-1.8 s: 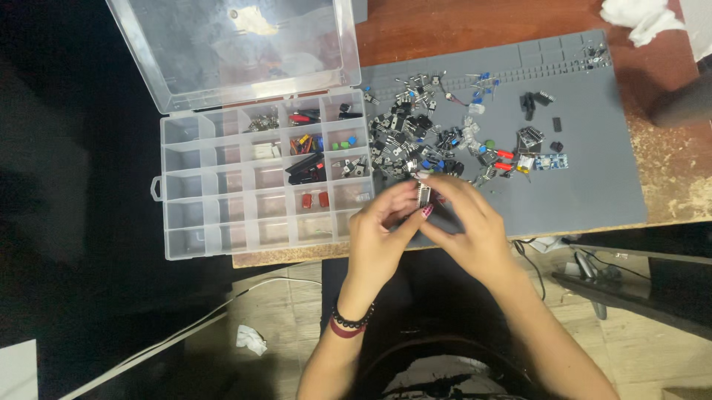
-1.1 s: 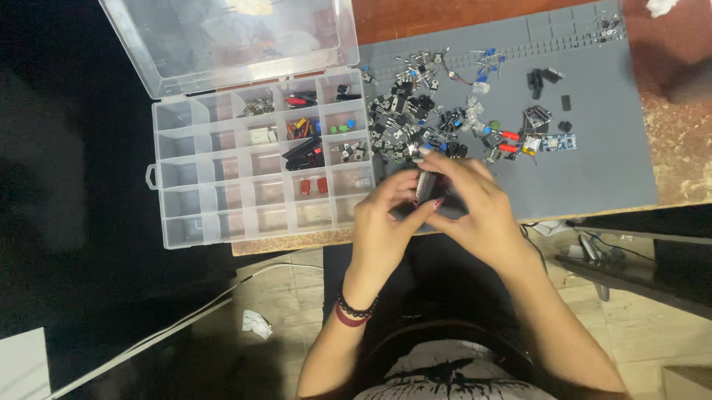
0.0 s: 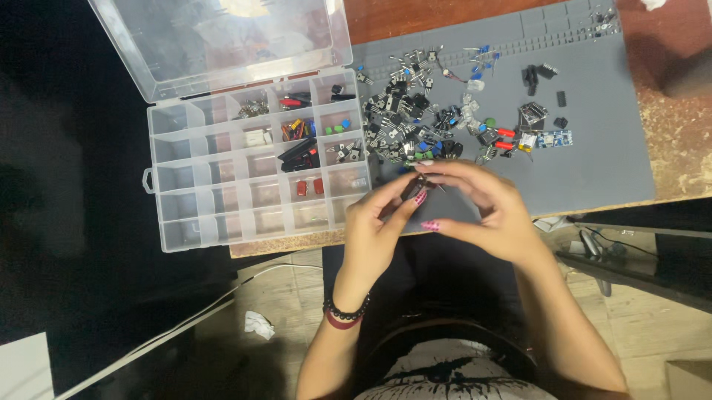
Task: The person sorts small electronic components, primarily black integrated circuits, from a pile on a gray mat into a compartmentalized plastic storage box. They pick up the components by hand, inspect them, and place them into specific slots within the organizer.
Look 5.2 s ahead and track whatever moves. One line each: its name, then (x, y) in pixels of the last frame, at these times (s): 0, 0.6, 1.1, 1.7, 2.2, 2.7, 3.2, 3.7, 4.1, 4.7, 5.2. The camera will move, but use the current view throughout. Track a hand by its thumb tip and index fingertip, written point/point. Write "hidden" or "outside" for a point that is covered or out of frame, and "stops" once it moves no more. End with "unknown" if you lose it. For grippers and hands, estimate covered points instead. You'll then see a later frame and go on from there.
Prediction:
long black IC with silver pins: (414, 188) (418, 191) (410, 192) (396, 184) (386, 194) (328, 143) (290, 155) (291, 157) (302, 163) stops
left hand: (414, 201)/(415, 176) (413, 195)/(408, 173) (422, 196)/(415, 173) (400, 183)/(385, 171) (364, 175)/(375, 190) (396, 202)/(397, 200) (387, 208)/(392, 210) (387, 208)/(392, 209) (388, 207)/(393, 210) (413, 206)/(416, 207) (438, 209)/(441, 210)
right hand: (423, 226)/(427, 171) (432, 203)/(439, 183) (424, 203)/(416, 193) (416, 196)/(415, 175) (381, 214)/(383, 199) (336, 154)/(336, 144) (291, 166)/(290, 164) (296, 163)/(291, 163) (303, 170)/(300, 169) (440, 124)/(450, 107) (413, 161)/(412, 143)

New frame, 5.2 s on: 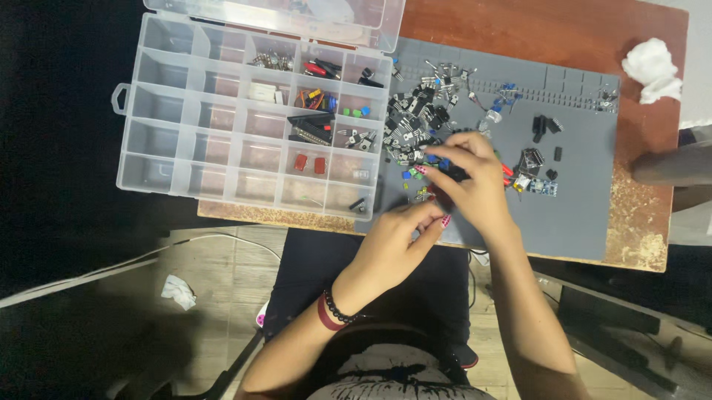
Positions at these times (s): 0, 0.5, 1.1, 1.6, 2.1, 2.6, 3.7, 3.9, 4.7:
small black transistor with metal legs: hidden (432, 162) (443, 163) (444, 177) (444, 187) (439, 191) (441, 182) (447, 183) (439, 190)
left hand: (441, 222)/(443, 224) (448, 223)/(449, 225) (434, 176)/(436, 172) (436, 178)/(439, 194) (431, 181)/(438, 207) (435, 184)/(428, 216) (439, 182)/(418, 199) (442, 182)/(429, 208) (437, 181)/(428, 215)
right hand: (422, 169)/(427, 151) (426, 166)/(432, 165) (447, 165)/(460, 156) (458, 173)/(441, 186) (457, 186)/(439, 201) (445, 193)/(438, 200) (442, 180)/(432, 205) (454, 183)/(438, 201) (444, 195)/(441, 195)

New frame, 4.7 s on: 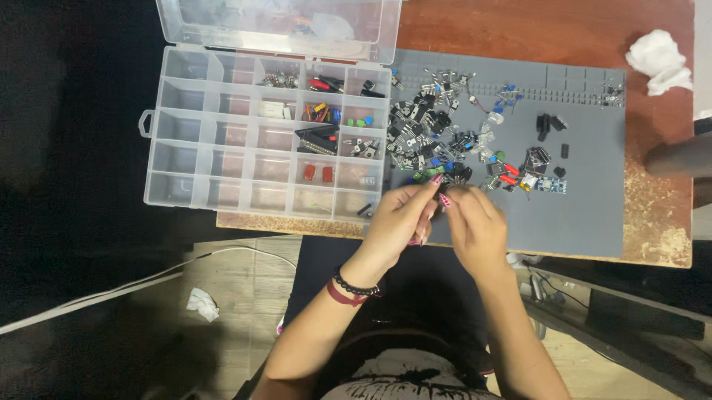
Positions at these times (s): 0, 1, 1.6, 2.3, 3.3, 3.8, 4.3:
small black transistor with metal legs: (441, 191) (452, 180) (451, 185) (444, 184) (445, 195) (449, 176) (447, 177)
left hand: (438, 183)/(431, 216) (451, 193)/(454, 174) (450, 195)/(451, 178) (444, 188)/(441, 171) (441, 185)/(457, 183) (439, 181)/(442, 180) (444, 180)/(444, 188)
right hand: (447, 196)/(444, 197) (466, 181)/(448, 192) (459, 187)/(440, 194) (442, 181)/(441, 168) (455, 180)/(440, 173) (459, 169)/(439, 197) (453, 175)/(444, 199)

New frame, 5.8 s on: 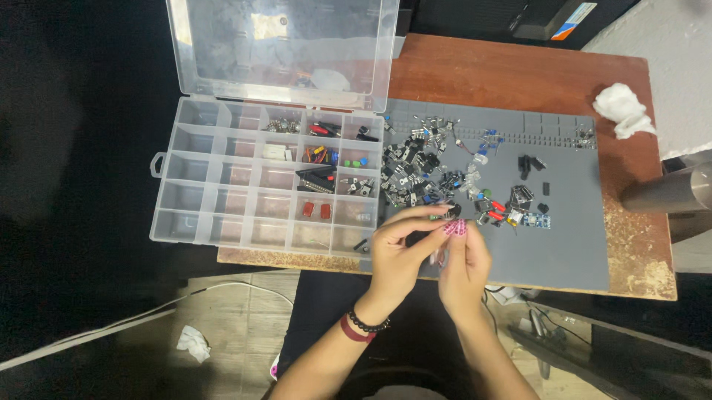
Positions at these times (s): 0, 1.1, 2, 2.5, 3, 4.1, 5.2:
small black transistor with metal legs: (452, 223) (449, 218) (448, 220) (449, 219) (444, 215) (426, 227) (420, 230)
left hand: (451, 228)/(449, 221) (446, 229)/(445, 221) (448, 224)/(449, 218) (446, 222)/(445, 216) (445, 219)/(446, 213) (416, 234)/(420, 221) (413, 219)/(419, 241)
right hand: (458, 229)/(437, 240) (460, 220)/(440, 250) (459, 221)/(439, 242) (461, 221)/(439, 225) (445, 217)/(430, 219) (429, 232)/(427, 234) (434, 224)/(422, 242)

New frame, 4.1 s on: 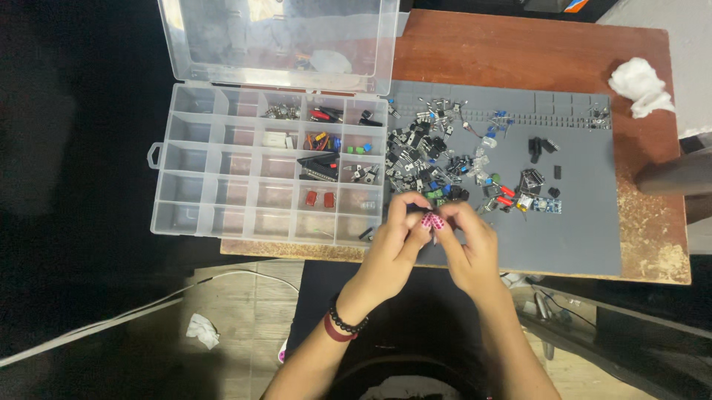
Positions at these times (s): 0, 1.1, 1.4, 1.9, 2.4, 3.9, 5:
small black transistor with metal legs: (433, 214) (427, 218) (423, 227) (431, 220) (421, 214) (423, 225) (444, 231)
left hand: (423, 223)/(427, 209) (419, 207)/(426, 229) (417, 209)/(415, 234) (427, 220)/(419, 253) (415, 206)/(409, 245) (416, 219)/(408, 253) (435, 233)/(440, 249)
right hand: (436, 220)/(434, 222) (441, 212)/(429, 230) (434, 228)/(431, 224) (437, 219)/(435, 250) (452, 212)/(432, 223) (436, 222)/(428, 235) (453, 230)/(442, 235)

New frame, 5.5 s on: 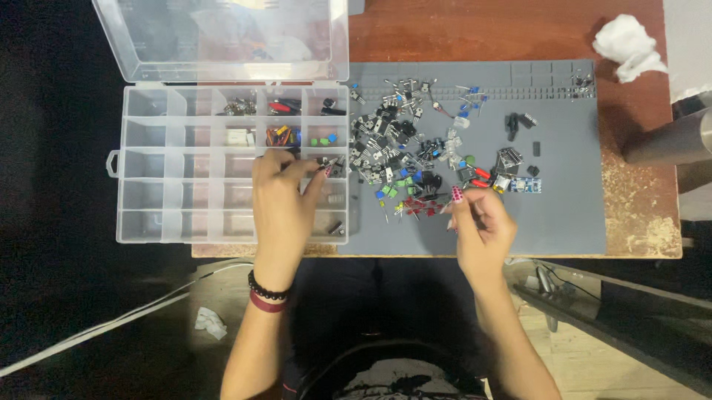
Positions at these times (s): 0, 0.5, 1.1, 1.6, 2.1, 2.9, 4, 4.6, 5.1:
slim black IC chip: (511, 122) (511, 122) (515, 130) (472, 153) (433, 191) (423, 214) (422, 217) (402, 224) hidden
short black IC chip: hidden hidden hidden hidden hidden (525, 159) (526, 155) (403, 230) hidden
left hand: (320, 174)/(312, 168) (343, 191)/(334, 173) (360, 226)/(356, 210) (398, 244)/(402, 237) (405, 232)/(417, 202) (428, 221)/(422, 207) (419, 228)/(420, 215) (400, 220)/(411, 213) (396, 244)/(395, 215)
right hand: (457, 194)/(450, 204) (524, 159)/(541, 160) (516, 142)/(516, 119) (470, 161)/(473, 151) (426, 200)/(454, 171) (425, 222)/(430, 200) (519, 163)/(528, 151) (390, 244)/(397, 208) (385, 243)/(383, 228)

